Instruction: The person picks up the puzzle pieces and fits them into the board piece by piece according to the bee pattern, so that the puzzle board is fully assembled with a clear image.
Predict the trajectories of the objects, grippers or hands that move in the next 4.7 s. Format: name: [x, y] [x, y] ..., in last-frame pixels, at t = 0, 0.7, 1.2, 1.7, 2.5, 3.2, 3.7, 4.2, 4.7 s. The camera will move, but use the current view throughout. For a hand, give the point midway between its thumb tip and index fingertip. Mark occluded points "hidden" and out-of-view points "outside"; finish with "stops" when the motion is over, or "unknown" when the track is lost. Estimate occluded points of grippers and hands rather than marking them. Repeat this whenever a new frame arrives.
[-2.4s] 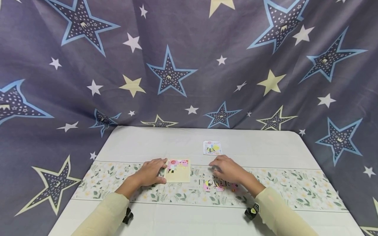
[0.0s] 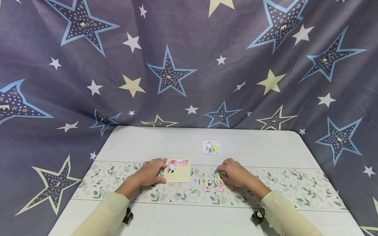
black and yellow bee-body puzzle piece: [220, 175] [216, 174] [213, 172] [209, 170] [198, 170] [185, 171] [180, 172] [177, 170] [177, 170]
right hand: [215, 173] [211, 170] [208, 168] [205, 166] [194, 166] [181, 168] [175, 169] stops

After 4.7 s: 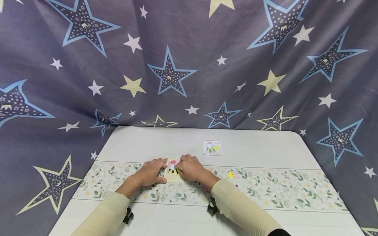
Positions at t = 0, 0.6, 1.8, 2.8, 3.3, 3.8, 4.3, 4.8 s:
right hand: [173, 169] [178, 171] [200, 168] [220, 171] [226, 174] [226, 174] [227, 174] [223, 173]

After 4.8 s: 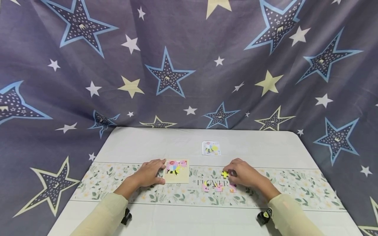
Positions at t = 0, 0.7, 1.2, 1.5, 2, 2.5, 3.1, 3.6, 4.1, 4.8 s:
yellow bee-face puzzle piece: [225, 174] [210, 171] [199, 170] [193, 168] [184, 170] stops
right hand: [222, 173] [207, 168] [196, 168] [190, 166] [182, 168] [179, 170] [178, 169] [178, 170] [183, 171] [193, 174]

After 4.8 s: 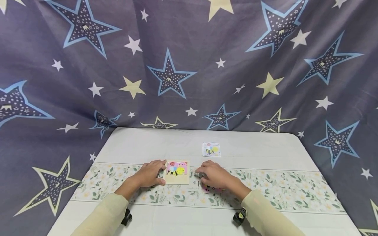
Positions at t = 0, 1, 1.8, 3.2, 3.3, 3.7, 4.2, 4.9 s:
pink corner puzzle piece with bee tail: [206, 189] [206, 188] [205, 189] [182, 181] [179, 180] [172, 179] [169, 178] [168, 178]
right hand: [194, 175] [200, 185] [201, 187] [178, 180] [176, 179] [170, 177] [166, 177] [166, 177]

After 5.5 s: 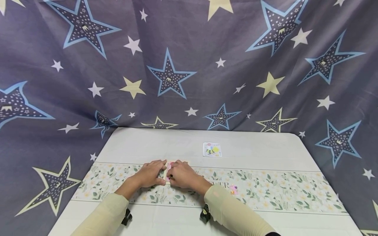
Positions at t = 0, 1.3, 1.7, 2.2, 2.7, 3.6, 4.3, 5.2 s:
pink edge puzzle piece with bee belly: hidden hidden hidden hidden hidden [220, 189] [218, 188] [203, 185]
right hand: [165, 178] [178, 173] [187, 173] [198, 176] [209, 180] [213, 187] [212, 187] [198, 183]

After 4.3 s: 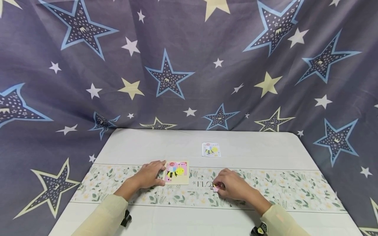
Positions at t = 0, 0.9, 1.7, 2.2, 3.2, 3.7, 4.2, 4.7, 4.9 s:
pink edge puzzle piece with bee belly: [217, 188] [202, 185] [185, 181] [179, 179] stops
right hand: [211, 187] [197, 183] [183, 179] [176, 178] [170, 178] [171, 179] [171, 178] [176, 177] [181, 178]

